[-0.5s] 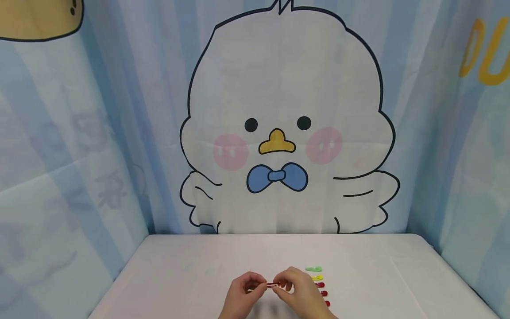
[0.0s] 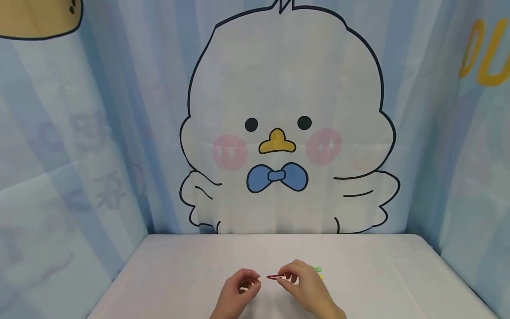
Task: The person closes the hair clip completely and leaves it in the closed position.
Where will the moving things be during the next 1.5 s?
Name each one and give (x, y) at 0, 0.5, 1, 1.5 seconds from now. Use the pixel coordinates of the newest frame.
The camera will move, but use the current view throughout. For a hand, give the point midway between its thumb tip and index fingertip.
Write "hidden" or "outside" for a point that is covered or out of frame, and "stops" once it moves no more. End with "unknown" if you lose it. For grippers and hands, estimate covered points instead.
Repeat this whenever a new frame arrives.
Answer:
red hair clip: (277, 277) (281, 270) (288, 265) (291, 267)
left hand: (261, 277) (253, 277) (248, 278) (246, 278)
right hand: (279, 277) (283, 269) (290, 265) (294, 266)

